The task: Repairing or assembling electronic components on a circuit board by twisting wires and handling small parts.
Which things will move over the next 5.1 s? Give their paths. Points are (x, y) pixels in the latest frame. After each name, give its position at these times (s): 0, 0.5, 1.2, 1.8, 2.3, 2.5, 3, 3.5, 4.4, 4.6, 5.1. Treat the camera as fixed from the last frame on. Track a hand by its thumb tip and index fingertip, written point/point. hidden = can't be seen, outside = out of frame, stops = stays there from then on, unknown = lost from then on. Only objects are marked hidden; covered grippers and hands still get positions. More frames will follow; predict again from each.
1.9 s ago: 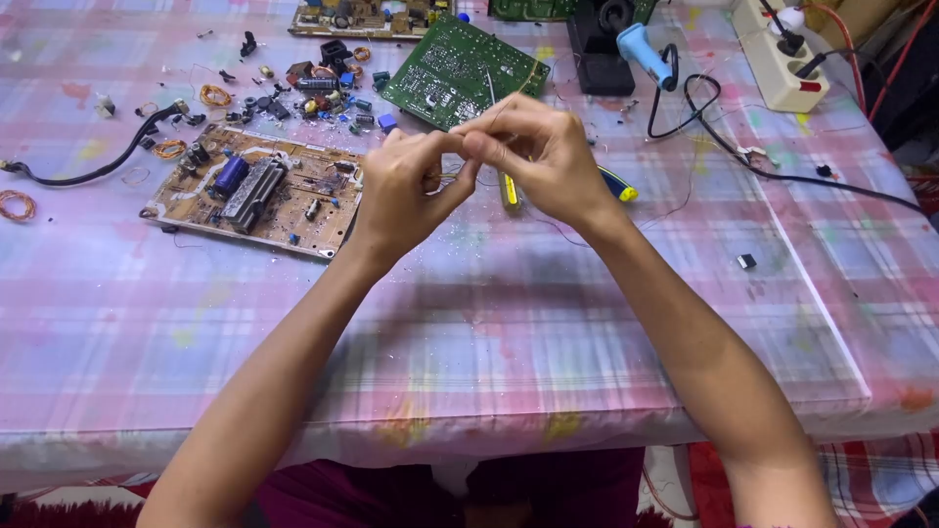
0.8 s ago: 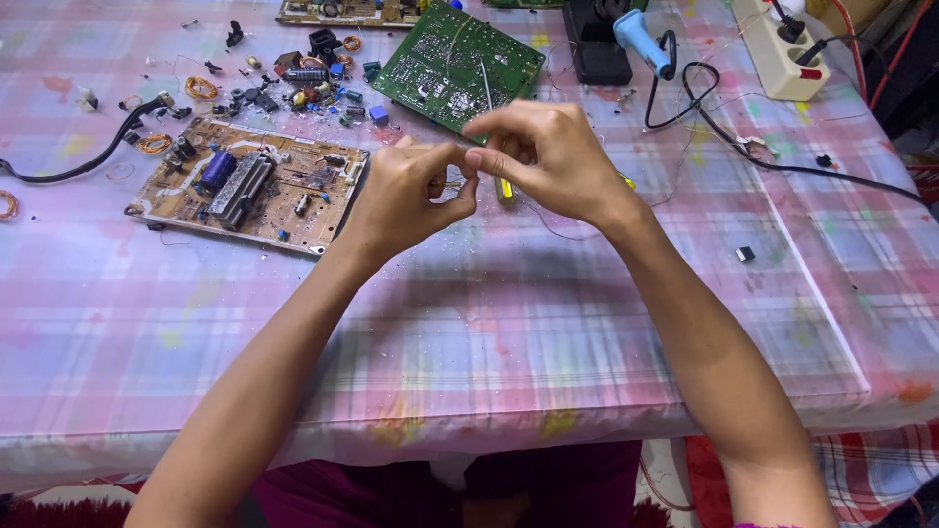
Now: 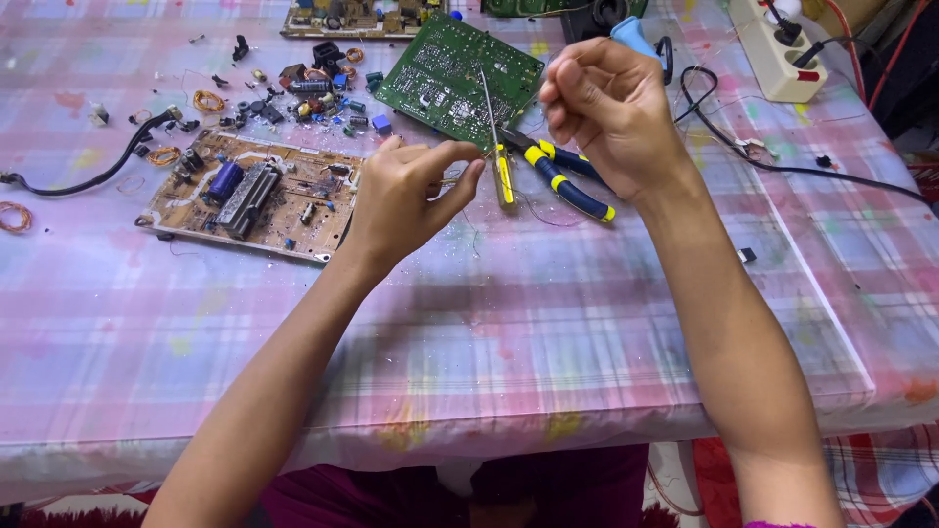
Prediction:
thin copper wire: (486, 158) (479, 159) (482, 172) (478, 154) (451, 151) (452, 147) (456, 145) (457, 146) (467, 145) (456, 140) (456, 132)
left hand: (482, 164)/(479, 166) (478, 166)/(465, 169) (478, 174)/(470, 188) (468, 158)/(471, 156) (449, 133)/(441, 141) (448, 130)/(445, 138) (451, 133)/(448, 141) (451, 137)/(448, 139) (466, 149)/(464, 147) (454, 138)/(449, 140) (451, 136)/(455, 131)
right hand: (559, 72)/(550, 74) (480, 157)/(473, 112) (594, 28)/(578, 21) (491, 114)/(491, 110) (451, 163)/(460, 153) (455, 159)/(478, 138) (460, 144)/(476, 116) (452, 153)/(470, 127) (476, 121)/(480, 96) (462, 136)/(463, 111) (457, 149)/(459, 125)

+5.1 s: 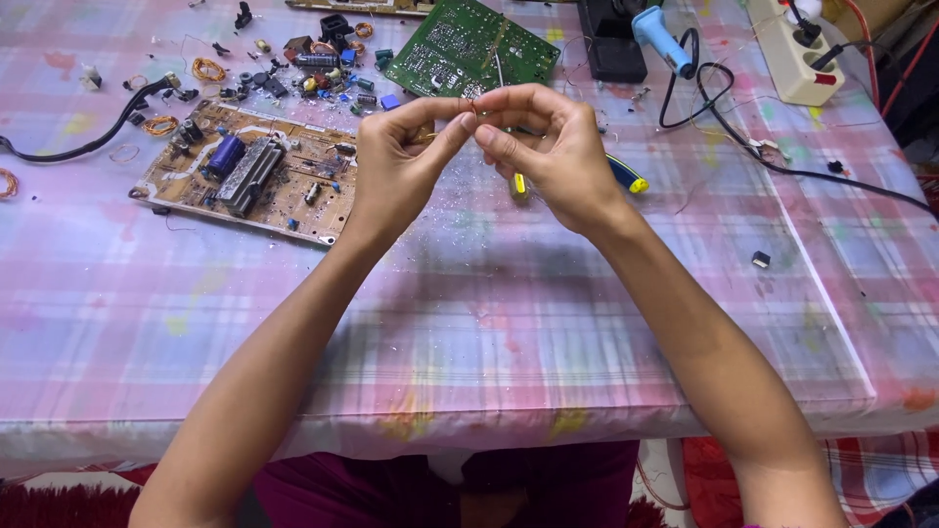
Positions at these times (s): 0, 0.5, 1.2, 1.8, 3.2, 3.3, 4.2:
right hand: (478, 132)/(480, 107) (481, 124)/(493, 123) (475, 124)/(491, 117) (493, 127)/(491, 124) (488, 117)/(510, 118) (489, 119)/(511, 126) (495, 111)/(511, 68)

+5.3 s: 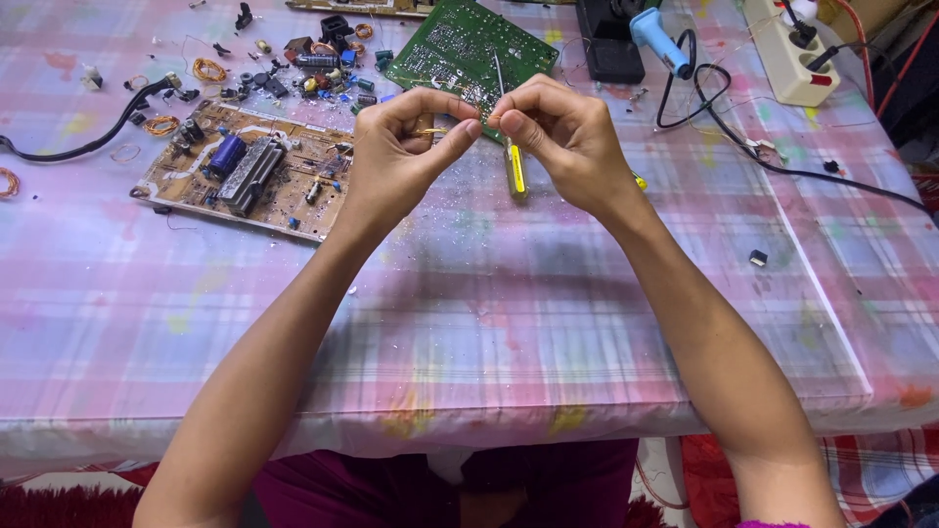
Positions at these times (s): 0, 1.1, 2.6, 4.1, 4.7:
right hand: (502, 117)/(494, 122) (490, 144)/(497, 132) (502, 130)/(495, 127) (486, 125)/(496, 112) (484, 127)/(505, 119)

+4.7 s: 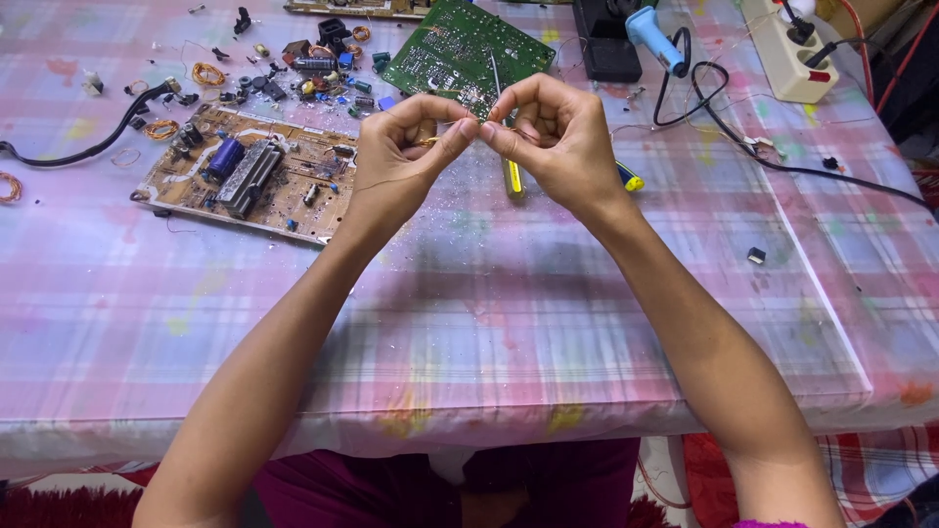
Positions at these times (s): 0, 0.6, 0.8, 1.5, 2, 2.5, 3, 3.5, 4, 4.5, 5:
thin copper wire: (480, 126) (472, 118) (473, 121) (469, 113) (454, 111) (455, 123) (457, 122) stops
left hand: (475, 125)/(469, 127) (464, 114)/(461, 121) (471, 121)/(465, 125) (459, 108)/(464, 123) (436, 93)/(439, 115) (451, 105)/(447, 129) (452, 106)/(448, 130) (459, 111)/(461, 131) (463, 111)/(456, 131) (457, 109)/(450, 131) (460, 112)/(459, 130)
right hand: (478, 128)/(498, 120) (491, 123)/(481, 129) (487, 124)/(488, 129) (506, 101)/(510, 101) (495, 121)/(499, 119) (483, 121)/(499, 118) (489, 117)/(499, 115) (500, 108)/(503, 115) (527, 82)/(497, 133) (505, 111)/(504, 108) (502, 127)/(504, 106)

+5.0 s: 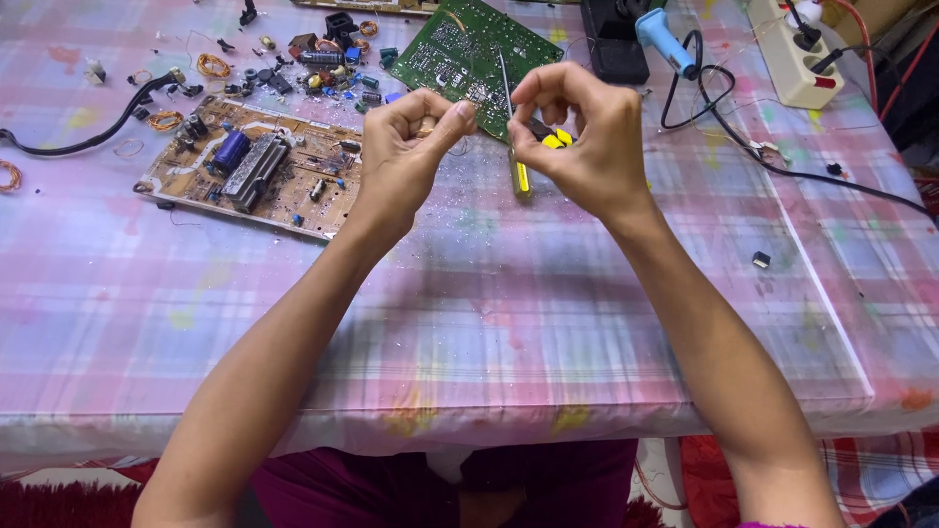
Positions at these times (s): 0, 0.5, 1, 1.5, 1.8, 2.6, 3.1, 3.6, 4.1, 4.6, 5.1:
thin copper wire: (477, 116) (488, 115) (491, 127) (492, 114) (490, 124) (510, 164) (491, 135) (463, 95) (441, 90) (456, 93) (469, 108)
left hand: (475, 108)/(472, 126) (484, 117)/(482, 125) (490, 124)/(481, 127) (484, 118)/(495, 116) (492, 127)/(483, 132) (505, 171)/(500, 176) (489, 138)/(477, 144) (453, 101)/(450, 107) (423, 79)/(427, 74) (445, 92)/(450, 85) (450, 92)/(457, 93)
right hand: (516, 125)/(518, 103) (508, 112)/(517, 103) (492, 128)/(506, 92) (496, 114)/(528, 104) (493, 117)/(524, 107) (571, 54)/(562, 62) (538, 82)/(531, 71) (511, 105)/(514, 97) (550, 92)/(552, 98) (524, 111)/(488, 83) (503, 121)/(512, 123)

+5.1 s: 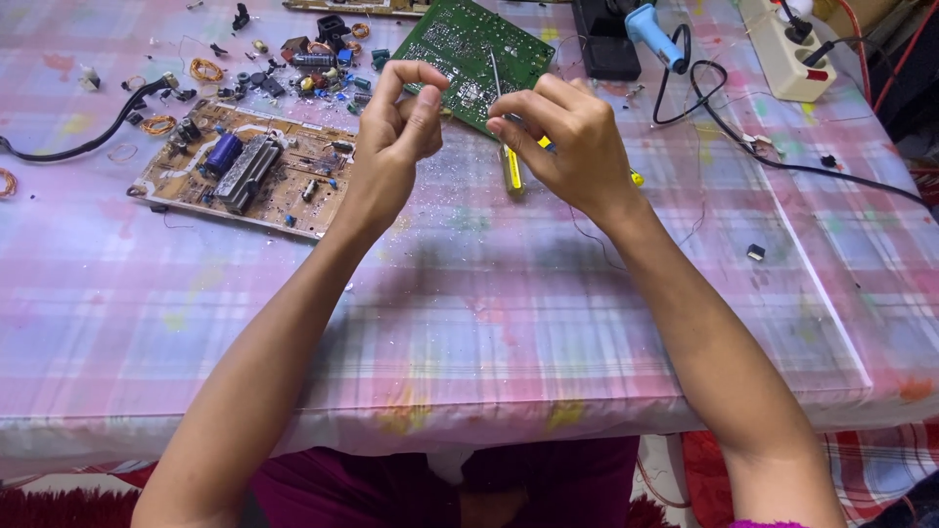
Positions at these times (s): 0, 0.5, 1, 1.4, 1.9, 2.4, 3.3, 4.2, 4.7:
thin copper wire: (455, 106) (488, 127) (493, 122) (477, 99) (445, 70) (487, 90) (430, 77) (465, 135) (514, 184)
left hand: (435, 89)/(443, 90) (475, 123)/(482, 129) (483, 138)/(514, 119) (477, 135)/(499, 91) (457, 103)/(453, 50) (471, 127)/(485, 79) (422, 90)/(442, 87) (461, 109)/(458, 146) (521, 186)/(495, 200)
right hand: (490, 118)/(500, 120) (509, 82)/(515, 84) (524, 64)/(520, 71) (498, 95)/(491, 94) (462, 151)/(439, 133) (484, 125)/(499, 124) (534, 81)/(520, 99) (474, 142)/(474, 142) (517, 85)/(518, 92)

